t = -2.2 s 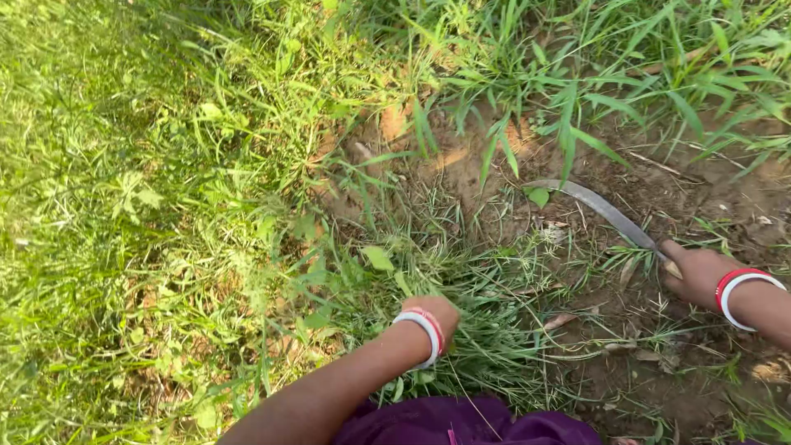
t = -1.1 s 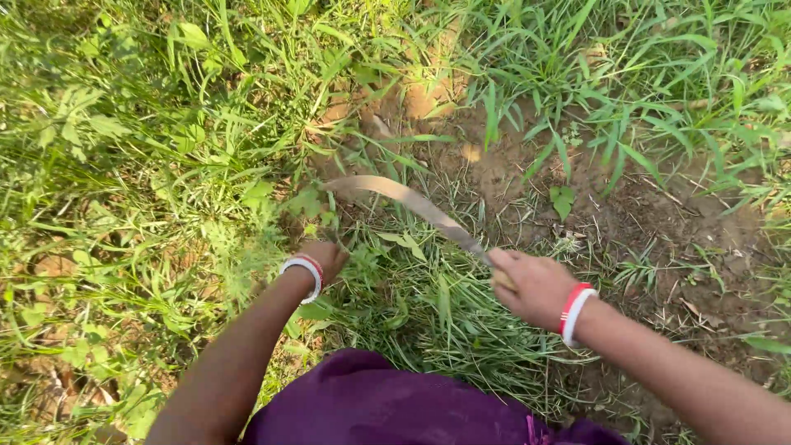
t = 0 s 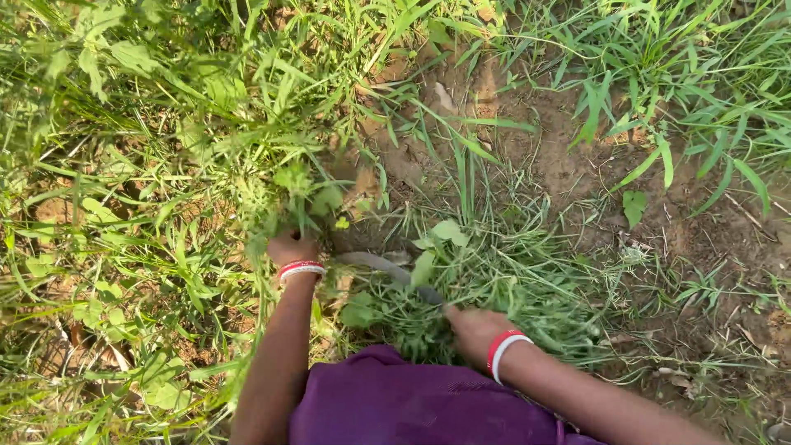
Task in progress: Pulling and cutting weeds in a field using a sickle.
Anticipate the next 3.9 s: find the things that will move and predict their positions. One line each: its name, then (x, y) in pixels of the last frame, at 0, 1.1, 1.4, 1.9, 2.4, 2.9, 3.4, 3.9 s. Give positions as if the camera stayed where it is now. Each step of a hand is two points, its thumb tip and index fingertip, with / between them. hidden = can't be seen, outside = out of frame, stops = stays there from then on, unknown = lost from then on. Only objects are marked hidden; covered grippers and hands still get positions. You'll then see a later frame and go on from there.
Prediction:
curved metal sickle: (398, 273) (387, 267) (378, 247) (382, 238) (361, 252) (369, 214) (354, 212) (421, 246)
bunch of feathery leafy weeds: (278, 204) (273, 225) (287, 223) (266, 222) (266, 216) (275, 204) (271, 163) (350, 196)
left hand: (307, 224)/(305, 227) (277, 260)/(273, 275) (304, 256)/(298, 239) (307, 248)/(300, 234) (315, 253)/(307, 239) (304, 225)/(295, 213) (305, 213)/(297, 201) (377, 220)/(366, 223)
right hand: (467, 328)/(445, 301) (441, 327)/(434, 306) (419, 293)/(406, 268) (430, 305)/(429, 287) (409, 292)/(397, 275) (402, 268)/(396, 250) (390, 261)/(385, 248) (447, 311)/(443, 283)

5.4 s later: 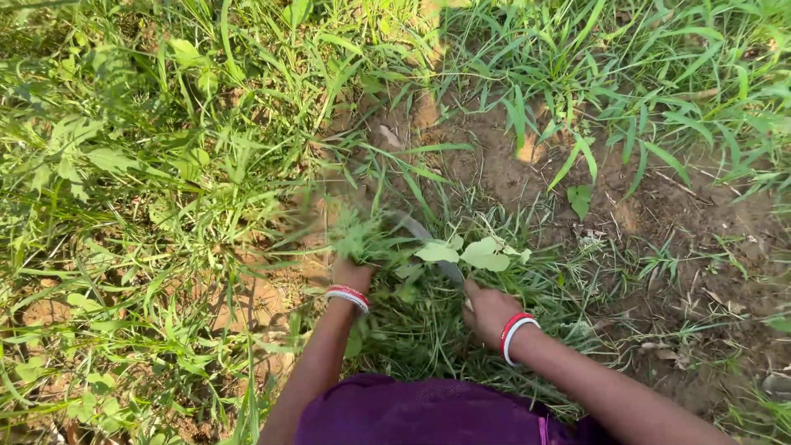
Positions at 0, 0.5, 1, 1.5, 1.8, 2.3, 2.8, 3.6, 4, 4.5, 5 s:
curved metal sickle: (429, 241) (453, 228) (434, 177) (452, 207) (461, 248) (425, 286) (466, 261) (495, 249) (497, 152) (572, 157) (564, 191)
bunch of feathery leafy weeds: (356, 235) (289, 188) (373, 108) (360, 119) (360, 193) (351, 243) (376, 220) (377, 186) (484, 273) (515, 204) (515, 204)
left hand: (375, 263)/(364, 248) (313, 208)/(311, 215) (378, 161)/(378, 165) (386, 155)/(380, 152) (393, 247)/(382, 233) (357, 275)/(349, 276) (367, 253)/(366, 241) (372, 224)/(368, 221) (459, 280)/(457, 275) (455, 240)/(455, 229) (499, 221)/(497, 214)
right hand: (469, 313)/(470, 292) (476, 293)/(482, 277) (449, 222)/(456, 209) (484, 272)/(481, 246) (501, 301)/(498, 276) (476, 337)/(465, 312) (515, 319)/(508, 298) (548, 312)/(541, 290) (544, 195)/(543, 173) (638, 218)/(628, 185) (604, 252)/(604, 227)

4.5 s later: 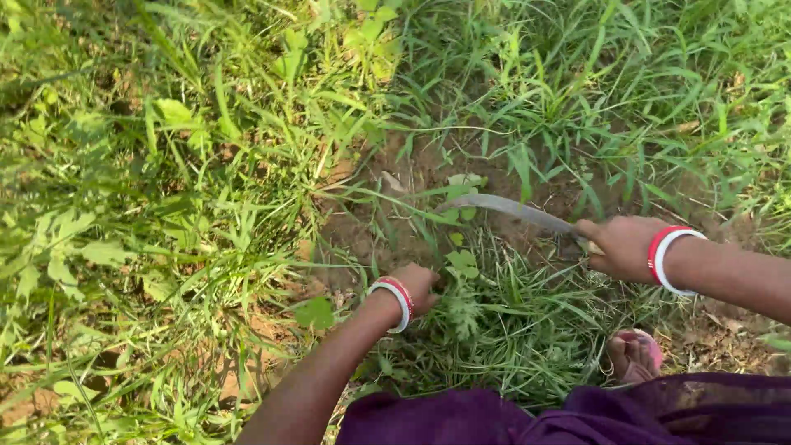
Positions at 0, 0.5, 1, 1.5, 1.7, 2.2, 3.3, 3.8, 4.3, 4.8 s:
curved metal sickle: (525, 214) (526, 239) (573, 263) (582, 247) (583, 252) (607, 287) (595, 211) (571, 194) (578, 253) (557, 210)
bunch of broad-bladed grass: hidden hidden hidden (501, 185) (509, 182) (493, 212) (499, 169) (514, 126) (490, 213) (410, 234)
left hand: (433, 303)/(431, 290) (472, 278)/(468, 270) (500, 278)/(498, 272) (494, 225)/(490, 221) (516, 206)/(508, 199) (518, 217)/(510, 202) (503, 177)/(485, 171) (514, 164)/(497, 153) (516, 200)/(496, 204) (455, 222)/(460, 245)
right hand: (593, 264)/(579, 233) (573, 293)/(568, 268) (630, 315)/(613, 289) (593, 313)/(600, 297) (601, 323)/(605, 303) (632, 326)/(626, 311) (609, 267)/(611, 254) (587, 254)/(592, 238) (618, 327)/(612, 303) (582, 276)/(583, 260)

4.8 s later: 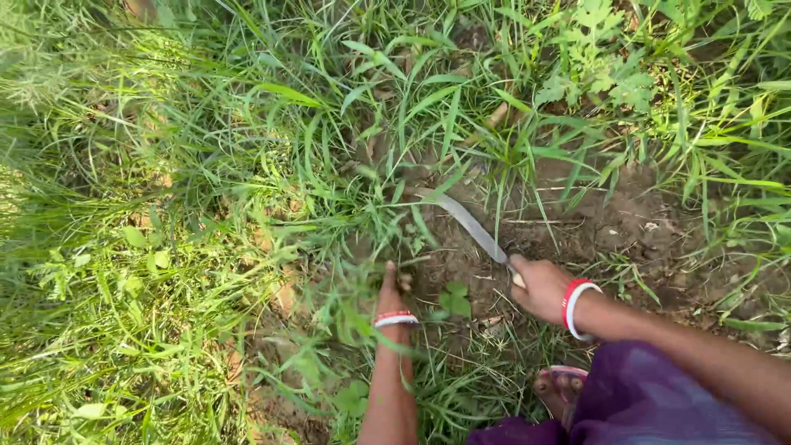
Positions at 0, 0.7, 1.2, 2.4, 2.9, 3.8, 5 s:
curved metal sickle: (472, 226) (438, 221) (472, 261) (390, 235) (442, 334) (437, 238) (362, 263)
bunch of broad-bladed grass: (352, 290) (372, 161) (399, 197) (329, 218) (359, 229) (249, 315) (219, 329)
left hand: (391, 263)/(406, 281) (395, 195)/(352, 178) (400, 237)/(383, 229) (324, 227)/(330, 227) (358, 263)/(347, 267) (322, 341)/(312, 333) (261, 310)/(252, 332)
right hand: (514, 286)/(514, 268) (477, 261)/(467, 239) (519, 316)/(512, 288) (440, 273)/(426, 259) (493, 359)/(493, 357) (493, 298)/(487, 274) (411, 302)/(411, 285)

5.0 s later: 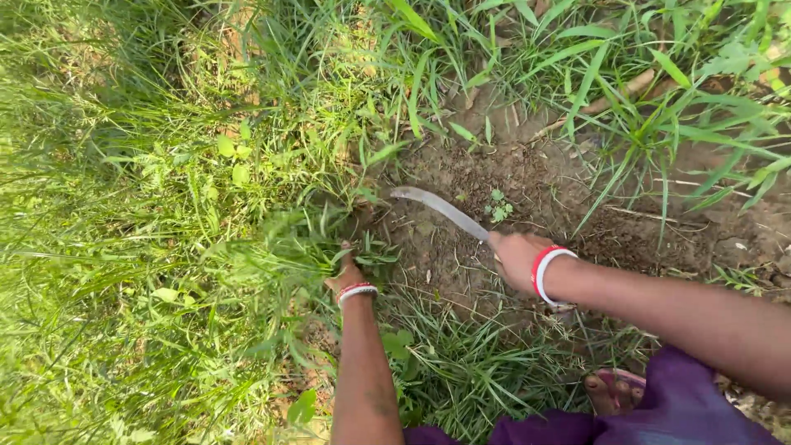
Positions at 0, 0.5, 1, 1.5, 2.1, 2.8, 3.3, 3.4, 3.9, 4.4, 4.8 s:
curved metal sickle: (455, 215) (412, 229) (421, 217) (441, 200) (463, 272) (421, 211) (473, 249) (466, 259) (447, 287) (408, 272) (411, 323)
bunch of broad-bladed grass: (303, 253) (270, 253) (298, 247) (321, 203) (349, 252) (354, 189) (357, 269) (339, 283) (324, 283) (444, 346) (426, 371)
left hand: (343, 244)/(329, 263) (316, 248)/(303, 257) (338, 260)/(328, 255) (366, 237)/(351, 225) (402, 279)/(390, 277) (377, 225)/(373, 224) (357, 321)/(352, 314) (333, 348)/(332, 336) (344, 339)/(333, 331) (440, 444)/(439, 414) (348, 360)/(348, 362)
right hand: (499, 263)/(501, 247) (457, 266)/(452, 253) (480, 262)/(470, 248) (500, 239)/(493, 222) (523, 298)/(511, 280) (473, 238)/(458, 224) (532, 293)/(523, 265) (540, 300)/(528, 274) (517, 314)/(495, 287) (483, 305)/(471, 280) (482, 346)/(470, 326)

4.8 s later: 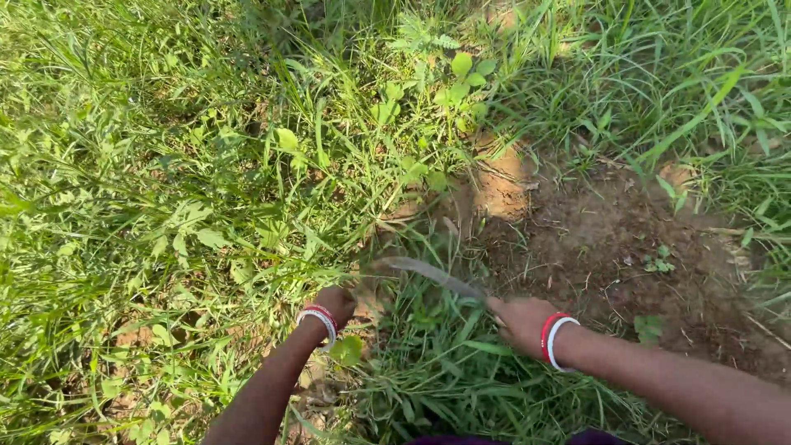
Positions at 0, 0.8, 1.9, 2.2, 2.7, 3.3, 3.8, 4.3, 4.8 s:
curved metal sickle: (445, 279) (424, 238) (410, 216) (422, 236) (429, 250) (434, 264) (467, 234) (412, 275) (388, 274)
bunch of long grass blades: (315, 260) (326, 249) (338, 189) (341, 183) (355, 204) (420, 196) (422, 307) (400, 334) (400, 334)
tuft of green grass and weeds: hidden hidden hidden hidden hidden hidden (313, 226) (322, 246) (332, 223)
left hand: (355, 299)/(352, 302) (367, 281)/(361, 261) (359, 219)/(348, 211) (358, 202)/(344, 203) (366, 250)/(364, 236) (391, 227)/(390, 216) (384, 378)/(380, 372) (337, 281)/(325, 282) (343, 265)/(341, 259)
right hand: (503, 322)/(497, 303) (447, 301)/(453, 281) (428, 259)/(436, 255) (457, 290)/(453, 289) (467, 313)/(468, 312) (462, 320)/(456, 301) (510, 302)/(512, 280) (450, 325)/(444, 312) (419, 314)/(415, 296)

